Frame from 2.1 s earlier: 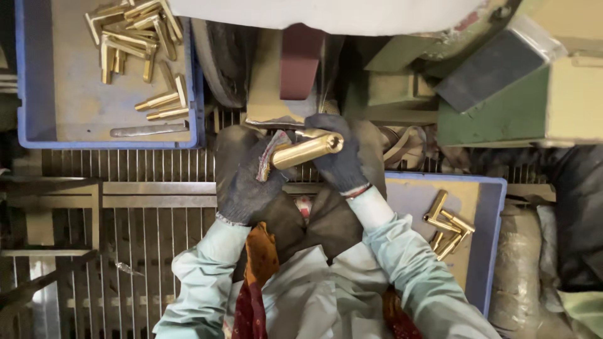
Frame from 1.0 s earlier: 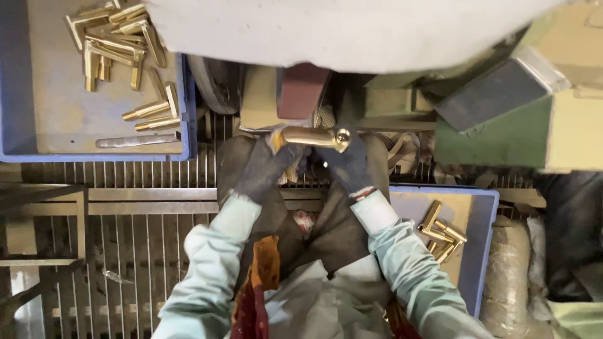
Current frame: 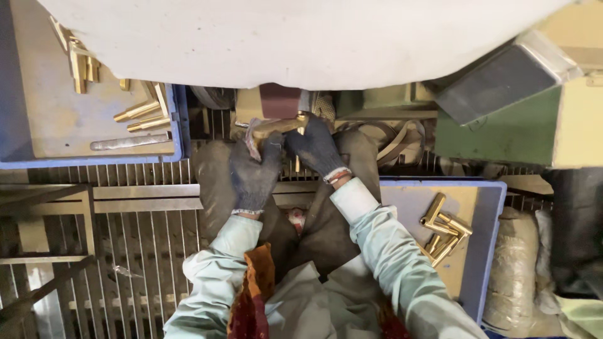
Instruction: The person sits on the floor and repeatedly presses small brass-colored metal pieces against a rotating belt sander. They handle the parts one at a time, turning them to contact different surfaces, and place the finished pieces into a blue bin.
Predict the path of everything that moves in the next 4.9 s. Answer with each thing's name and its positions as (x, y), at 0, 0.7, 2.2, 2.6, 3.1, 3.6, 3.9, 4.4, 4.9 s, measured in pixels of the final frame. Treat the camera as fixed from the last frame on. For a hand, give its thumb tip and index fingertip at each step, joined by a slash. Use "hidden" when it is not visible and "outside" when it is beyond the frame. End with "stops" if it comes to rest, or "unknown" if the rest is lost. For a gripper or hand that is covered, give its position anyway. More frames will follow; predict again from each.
L-shaped brass handle: (285, 125) (295, 122) (308, 124) (302, 124) (298, 124) (310, 126) (318, 124) (319, 229) (306, 171)
small orange-and-gray rag: (252, 139) (273, 145) (274, 140) (265, 138) (262, 139) (271, 134) (280, 127) (284, 156) (290, 122)
left hand: (278, 136)/(269, 125) (267, 118)/(273, 123) (280, 120)/(283, 126) (269, 118)/(273, 124) (266, 117)/(270, 122) (282, 125)/(285, 129) (293, 121)/(295, 125) (302, 169)/(304, 149) (295, 124)/(293, 124)
right hand: (291, 134)/(288, 126) (283, 122)/(285, 124) (325, 104)/(306, 123) (319, 112)/(302, 129) (318, 113)/(301, 131) (328, 113)/(316, 139) (343, 128)/(330, 129) (305, 236)/(299, 188) (293, 183)/(283, 161)

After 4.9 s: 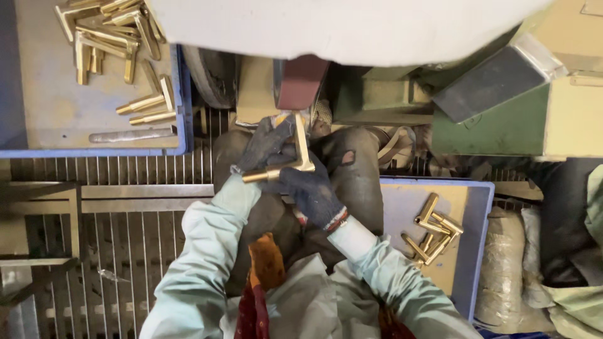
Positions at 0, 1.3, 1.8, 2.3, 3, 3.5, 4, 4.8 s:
L-shaped brass handle: (302, 158) (136, 113) (97, 77) (129, 82) stops
L-shaped brass handle: (425, 218) (429, 207) (421, 213) (384, 185) (322, 138) (303, 141) (306, 138) (295, 113)
small orange-and-gray rag: (285, 121) (95, 97) (116, 91) (209, 128) (300, 132) (279, 133) (286, 129) (285, 133)
left hand: (290, 122)/(288, 123) (122, 101)/(100, 84) (126, 86)/(121, 82) (209, 123)/(210, 112) (301, 139)/(294, 109) (292, 143)/(296, 144) (294, 141)/(306, 128) (286, 111)/(288, 120)
right hand: (289, 173)/(279, 154) (405, 192)/(414, 186) (403, 212)/(429, 195) (372, 170)/(393, 156) (320, 117)/(333, 104) (328, 121)/(337, 112) (324, 129)/(320, 121) (326, 94)/(321, 108)

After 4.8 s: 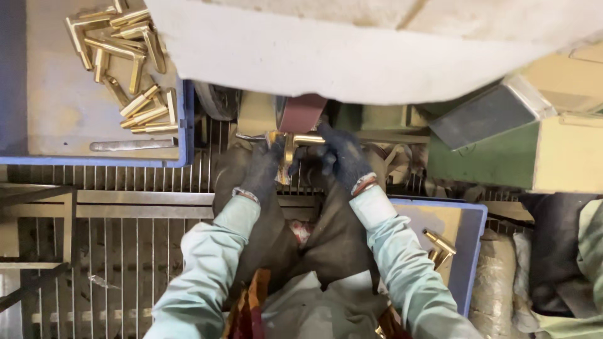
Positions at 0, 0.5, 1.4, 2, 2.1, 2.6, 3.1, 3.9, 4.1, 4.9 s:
L-shaped brass handle: (292, 141) (287, 148) (294, 225) (325, 172) (324, 160) (312, 137) (307, 139) (323, 156) (329, 148) (318, 143)
small orange-and-gray rag: (281, 158) (276, 154) (269, 187) (290, 170) (288, 160) (282, 147) (267, 143) (289, 155) (296, 148) (287, 154)
left hand: (282, 138)/(285, 144) (280, 138)/(277, 152) (272, 189)/(279, 164) (304, 182)/(306, 157) (303, 166)/(307, 148) (293, 134)/(293, 140) (280, 137)/(281, 143) (305, 170)/(302, 141) (311, 156)/(312, 132) (297, 137)/(296, 140)
right hand: (324, 127)/(319, 139) (325, 130)/(317, 136) (298, 234)/(303, 213) (323, 180)/(326, 168) (323, 169)/(324, 159) (308, 141)/(305, 144) (298, 140)/(299, 145) (320, 161)/(329, 148) (323, 151)/(327, 143) (308, 146)/(307, 152)

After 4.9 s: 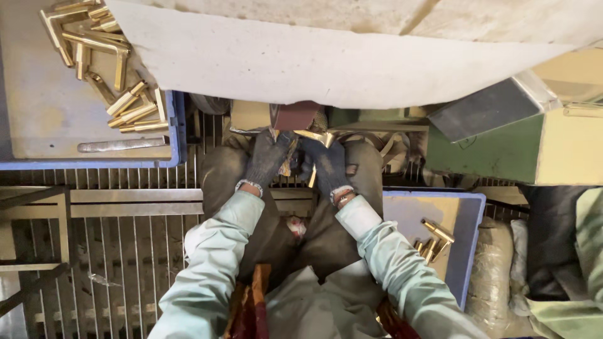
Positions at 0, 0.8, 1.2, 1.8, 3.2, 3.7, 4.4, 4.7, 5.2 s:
L-shaped brass handle: (316, 137) (309, 129) (306, 132) (298, 130) (299, 167) (289, 148) (284, 131) (299, 135) (308, 146)
small orange-and-gray rag: (284, 149) (271, 132) (270, 141) (261, 139) (260, 172) (263, 165) (246, 140) (258, 145) (270, 163)
left hand: (293, 131)/(293, 133) (289, 132)/(289, 136) (282, 130)/(281, 134) (277, 135)/(280, 134) (281, 186)/(276, 159) (289, 171)/(276, 148) (266, 138)/(263, 130) (262, 129)/(262, 139) (268, 146)/(268, 148)
right hand: (305, 141)/(304, 146) (307, 131)/(311, 132) (297, 135)/(299, 140) (296, 133)/(300, 136) (311, 151)/(311, 142) (287, 150)/(289, 136) (286, 132)/(284, 133) (284, 130)/(289, 126) (296, 158)/(293, 150)

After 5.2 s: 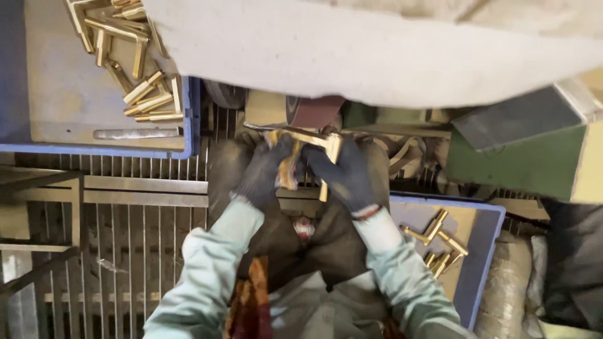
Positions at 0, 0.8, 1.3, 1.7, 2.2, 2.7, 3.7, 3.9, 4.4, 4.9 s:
L-shaped brass handle: (325, 143) (346, 184) (335, 129) (327, 134) (317, 135) (325, 138) (331, 203) (327, 185) (320, 165) (305, 151)
small orange-and-gray rag: (285, 158) (298, 164) (293, 137) (282, 131) (267, 128) (279, 136) (306, 155) (311, 140) (304, 126) (305, 132)
left hand: (285, 141)/(284, 143) (309, 177)/(311, 156) (303, 122)/(307, 124) (288, 120)/(292, 125) (279, 121)/(281, 134) (287, 124)/(289, 129) (316, 167)/(322, 151) (318, 146)/(324, 137) (305, 127)/(312, 128) (299, 134)/(310, 135)
right hand: (313, 154)/(310, 146) (374, 168)/(335, 165) (347, 108)/(332, 127) (338, 117)/(322, 131) (332, 120)/(311, 138) (337, 125)/(320, 140) (314, 230)/(313, 187) (308, 204)/(309, 171) (308, 175)/(298, 164) (310, 151)/(294, 146)

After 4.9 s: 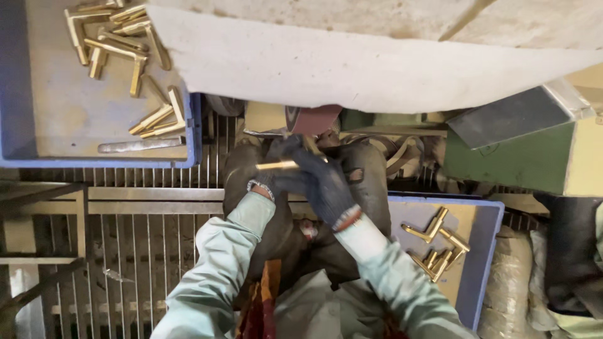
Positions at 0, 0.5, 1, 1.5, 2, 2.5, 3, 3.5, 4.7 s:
L-shaped brass handle: (300, 160) (196, 138) (123, 58) stops
L-shaped brass handle: (430, 234) (430, 234) (432, 225) (426, 229) (386, 252) (333, 215) (317, 171) (303, 142) (319, 214)
small orange-and-gray rag: (300, 141) (156, 122) (218, 125) (220, 155) (337, 244) (293, 210) (292, 172) (289, 158) (291, 189)
left hand: (295, 143)/(305, 144) (178, 123)/(163, 105) (220, 124)/(208, 114) (229, 156)/(224, 139) (340, 243)/(350, 230) (298, 226)/(297, 208) (298, 169)/(304, 160) (292, 140)/(291, 149) (307, 206)/(309, 187)
right hand: (305, 161)/(288, 156) (401, 194)/(399, 182) (417, 215)/(418, 231) (408, 228)/(413, 220) (373, 249)/(387, 232) (359, 226)/(355, 205) (352, 163)/(340, 158) (339, 128)/(326, 138) (342, 233)/(338, 209)

